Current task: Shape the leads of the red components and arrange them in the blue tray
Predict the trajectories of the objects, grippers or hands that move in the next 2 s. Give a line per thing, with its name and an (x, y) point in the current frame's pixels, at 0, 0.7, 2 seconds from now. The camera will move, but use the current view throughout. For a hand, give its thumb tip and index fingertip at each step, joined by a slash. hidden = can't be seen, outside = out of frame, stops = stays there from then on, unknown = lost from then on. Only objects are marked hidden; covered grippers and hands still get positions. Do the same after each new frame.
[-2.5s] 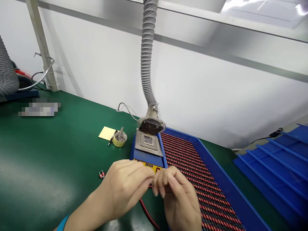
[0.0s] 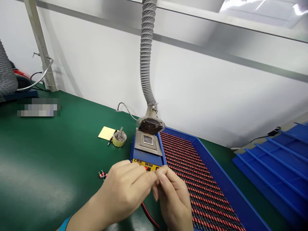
left hand: (150, 177)/(154, 185) (150, 172)/(151, 183) (139, 157)/(139, 154)
right hand: (161, 171)/(157, 190) (179, 171)/(175, 177) (138, 166)/(138, 163)

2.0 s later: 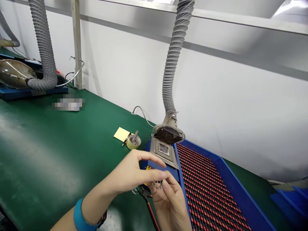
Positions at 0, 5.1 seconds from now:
right hand: (163, 177)/(161, 173) outside

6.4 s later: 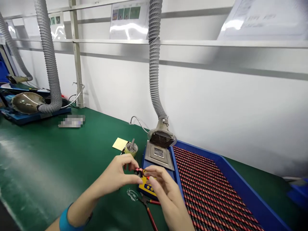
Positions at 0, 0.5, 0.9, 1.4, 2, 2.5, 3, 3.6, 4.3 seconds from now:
red coil component with black core: (139, 171) (148, 170) (151, 166) (154, 183) (150, 181) (150, 180) (141, 173) (139, 173) hidden
left hand: (142, 179)/(136, 173) (152, 160)/(153, 161) (146, 157)/(146, 143) (159, 193)/(164, 165) (155, 189)/(161, 164) (155, 184)/(162, 166) (154, 172)/(153, 182) (151, 169)/(151, 180) (150, 173)/(151, 183)
right hand: (151, 176)/(147, 172) (148, 169)/(150, 167) (152, 166)/(154, 162) (161, 177)/(157, 183) (156, 174)/(154, 181) (158, 173)/(155, 180) (156, 174)/(153, 176) (154, 175)/(153, 181) (165, 179)/(159, 183)

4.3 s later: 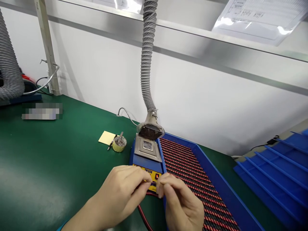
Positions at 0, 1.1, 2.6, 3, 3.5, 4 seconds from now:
red coil component with black core: hidden (135, 188) (136, 185) (135, 175) (141, 172) (133, 177)
left hand: (147, 178)/(148, 190) (147, 179)/(150, 190) (149, 182)/(149, 194) (148, 177)/(150, 178) (150, 177)/(154, 167) (125, 145)/(126, 150)
right hand: (164, 183)/(157, 189) (155, 187)/(152, 185) (152, 186)/(154, 185) (172, 180)/(171, 188) (147, 173)/(145, 163) (137, 176)/(136, 173)

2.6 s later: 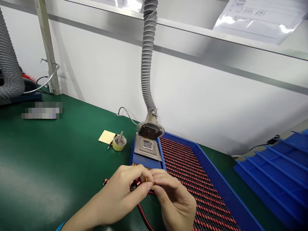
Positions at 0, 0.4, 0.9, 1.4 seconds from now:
red coil component with black core: (135, 184) (134, 174) (141, 170) (133, 175)
left hand: (149, 180)/(149, 192) (148, 176)/(150, 177) (150, 175)/(154, 166) (124, 144)/(126, 148)
right hand: (152, 184)/(153, 183) (171, 178)/(170, 186) (147, 171)/(145, 162) (136, 174)/(136, 172)

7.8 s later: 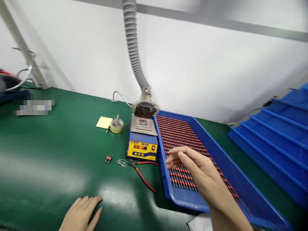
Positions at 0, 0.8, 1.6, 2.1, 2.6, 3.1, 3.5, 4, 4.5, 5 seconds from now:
red coil component with black core: (108, 159) (110, 158) (138, 139) (123, 140) (126, 140) (132, 137) (133, 152) (131, 149) (128, 147) (123, 146)
left hand: (100, 207)/(102, 201) (109, 162)/(112, 158) (137, 136)/(146, 135) (122, 122)/(124, 127) (129, 128)/(131, 130) (138, 140)/(139, 121) (141, 164)/(146, 130) (138, 159)/(141, 130) (135, 148)/(145, 137) (136, 141)/(135, 151)
right hand: (177, 152)/(167, 156) (164, 137)/(159, 150) (142, 139)/(143, 135) (127, 140)/(130, 139) (130, 142)/(133, 137) (138, 138)/(139, 135) (141, 143)/(138, 149) (136, 145)/(133, 146) (143, 140)/(139, 147) (139, 143)/(137, 147)

